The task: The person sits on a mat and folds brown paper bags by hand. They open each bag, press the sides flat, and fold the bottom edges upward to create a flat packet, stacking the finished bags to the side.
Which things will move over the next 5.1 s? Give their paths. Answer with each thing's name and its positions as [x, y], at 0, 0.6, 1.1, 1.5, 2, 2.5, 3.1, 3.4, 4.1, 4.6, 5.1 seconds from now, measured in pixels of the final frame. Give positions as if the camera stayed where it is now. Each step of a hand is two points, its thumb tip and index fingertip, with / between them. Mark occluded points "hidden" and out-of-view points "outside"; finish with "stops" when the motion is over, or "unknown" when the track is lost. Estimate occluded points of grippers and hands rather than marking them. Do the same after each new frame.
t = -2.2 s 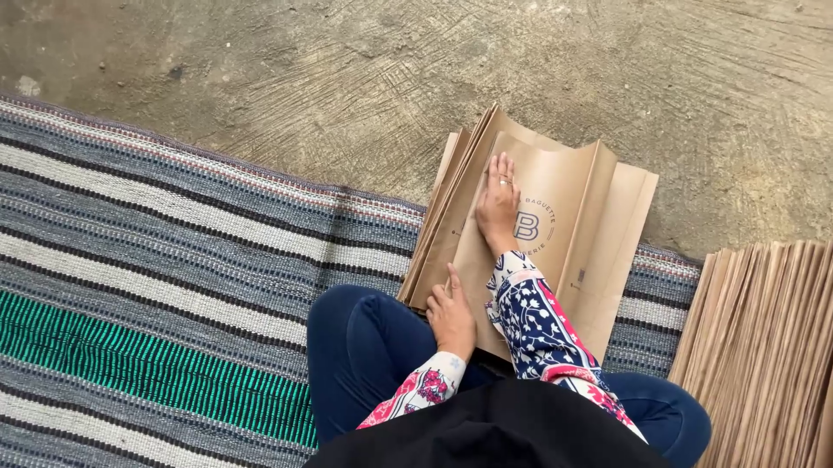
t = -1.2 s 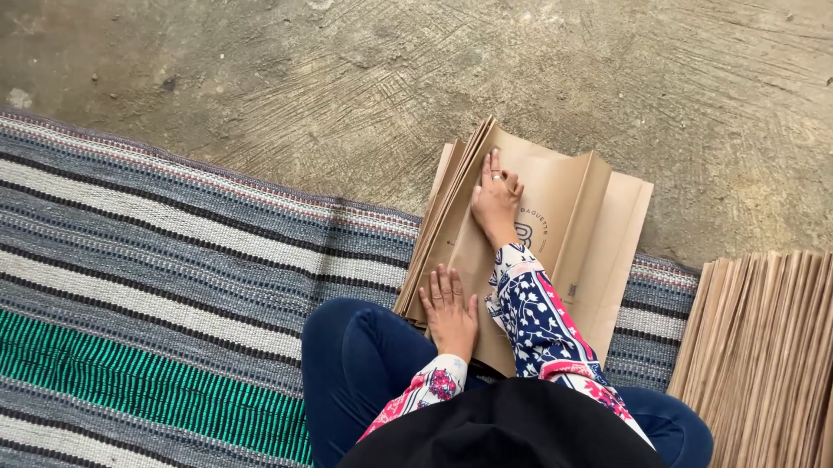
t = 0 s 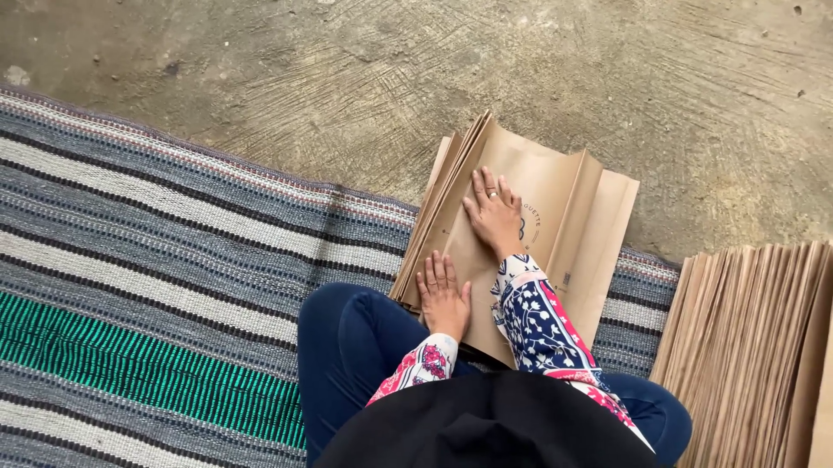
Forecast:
brown paper bag with blue logo: [509, 235] [507, 235] [505, 234] [508, 239] [523, 224] [524, 225] [519, 232] [518, 234] [520, 237] [519, 230] [519, 230]
left hand: [470, 283]/[447, 255] [470, 283]/[447, 256] [469, 283]/[446, 257] [474, 292]/[448, 263] [447, 301]/[446, 275] [445, 294]/[451, 278] [438, 310]/[437, 302] [439, 337]/[434, 333] [444, 329]/[435, 318] [444, 331]/[444, 298] [459, 339]/[455, 308]
right hand: [464, 200]/[472, 172] [472, 176]/[479, 153] [471, 168]/[481, 146] [448, 235]/[458, 206] [471, 218]/[475, 191] [461, 238]/[473, 209] [443, 269]/[462, 232] [436, 291]/[463, 234] [436, 306]/[455, 254] [447, 320]/[454, 254] [442, 277]/[455, 248]

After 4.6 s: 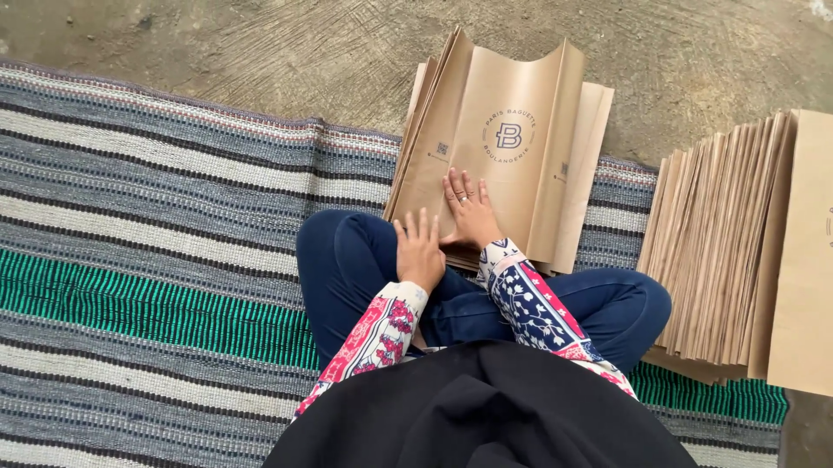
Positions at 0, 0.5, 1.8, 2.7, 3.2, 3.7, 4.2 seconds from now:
left hand: [439, 249]/[436, 219] [455, 259]/[450, 233] [462, 265]/[454, 222] [455, 260]/[450, 225] [473, 237]/[449, 210] [496, 223]/[488, 213] [478, 218]/[472, 203]
right hand: [443, 245]/[443, 179] [433, 201]/[443, 172] [451, 77]/[462, 51] [526, 229]/[504, 236] [535, 210]/[549, 196] [531, 219]/[540, 212] [515, 225]/[522, 206]

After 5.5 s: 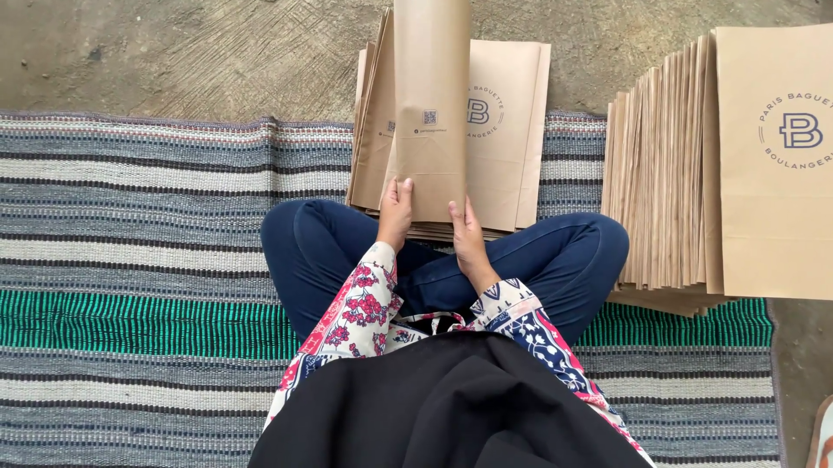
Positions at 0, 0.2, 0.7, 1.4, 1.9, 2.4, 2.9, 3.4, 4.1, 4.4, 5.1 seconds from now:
left hand: [406, 179]/[401, 172] [410, 179]/[399, 174] [438, 214]/[445, 180] [453, 221]/[453, 186] [454, 224]/[453, 188] [457, 216]/[462, 188] [454, 217]/[463, 192] [454, 215]/[460, 191] [457, 219]/[463, 194] [454, 217]/[463, 193] [449, 221]/[463, 192]
right hand: [450, 201]/[460, 182] [453, 202]/[462, 185] [459, 202]/[461, 186] [450, 216]/[465, 187] [452, 210]/[461, 186] [464, 209]/[465, 195] [467, 182]/[470, 172] [465, 187]/[468, 176] [471, 166]/[469, 155] [469, 168]/[470, 163] [476, 135]/[482, 127]

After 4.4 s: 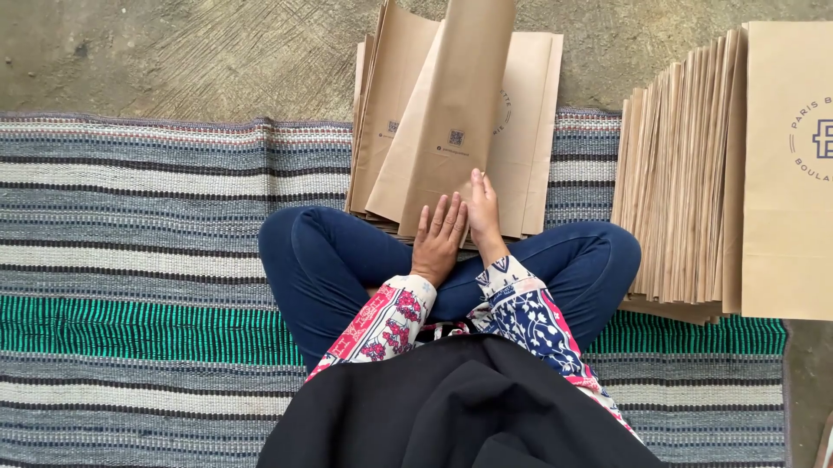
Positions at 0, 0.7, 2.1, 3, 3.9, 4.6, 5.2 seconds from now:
right hand: [476, 173]/[477, 165] [484, 139]/[490, 129] [496, 88]/[500, 86] [499, 86]/[505, 79] [497, 67]/[490, 65] [501, 41]/[490, 39] [504, 18]/[491, 28]

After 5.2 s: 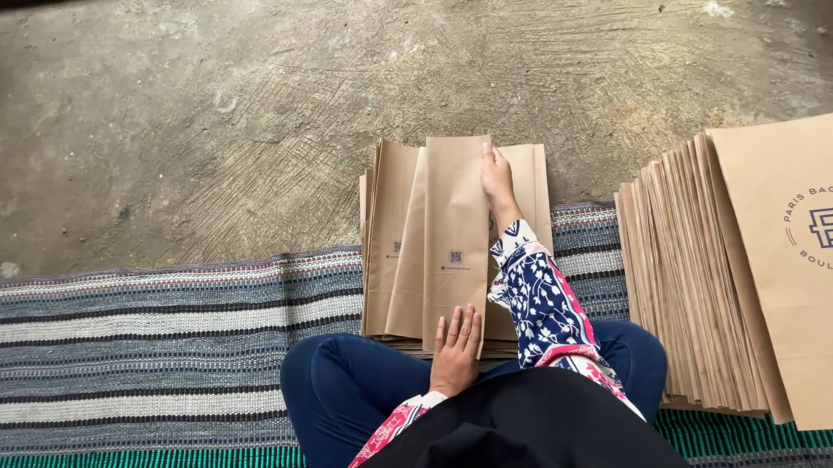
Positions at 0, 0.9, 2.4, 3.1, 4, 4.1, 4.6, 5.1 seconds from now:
left hand: [471, 346]/[479, 314] [474, 341]/[483, 314] [456, 308]/[436, 279] [460, 327]/[465, 290] [480, 348]/[487, 303] [480, 348]/[489, 303] [488, 346]/[490, 294] [499, 360]/[499, 311]
right hand: [485, 143]/[475, 151] [500, 153]/[490, 152] [487, 262]/[495, 252] [468, 285]/[487, 272] [492, 273]/[490, 266] [493, 270]/[493, 267] [502, 226]/[504, 230] [496, 228]/[500, 237]

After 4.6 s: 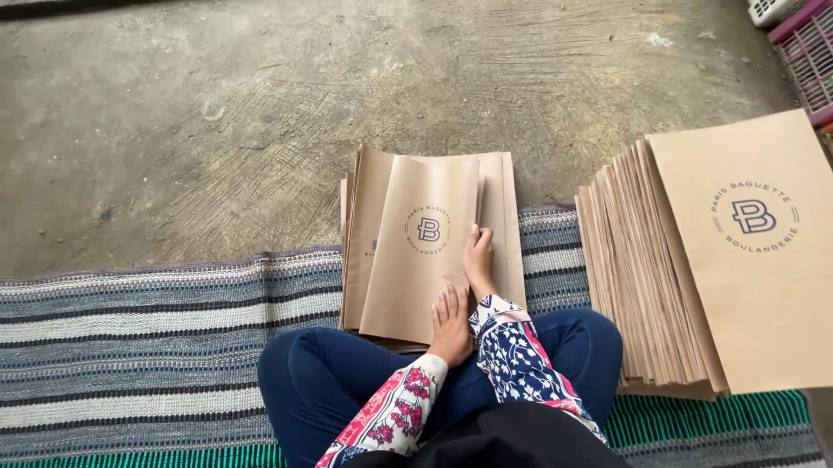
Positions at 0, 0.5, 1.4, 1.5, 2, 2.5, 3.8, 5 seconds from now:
left hand: [463, 339]/[465, 288] [473, 351]/[473, 305] [469, 317]/[467, 285] [470, 316]/[469, 283] [470, 314]/[469, 286] [471, 321]/[468, 296] [460, 350]/[466, 316] [445, 349]/[449, 324]
right hand: [476, 226]/[477, 231] [470, 228]/[474, 236] [445, 211]/[460, 187] [446, 200]/[464, 176] [446, 195]/[456, 169] [432, 270]/[434, 243] [432, 220]/[437, 197] [425, 302]/[432, 270]

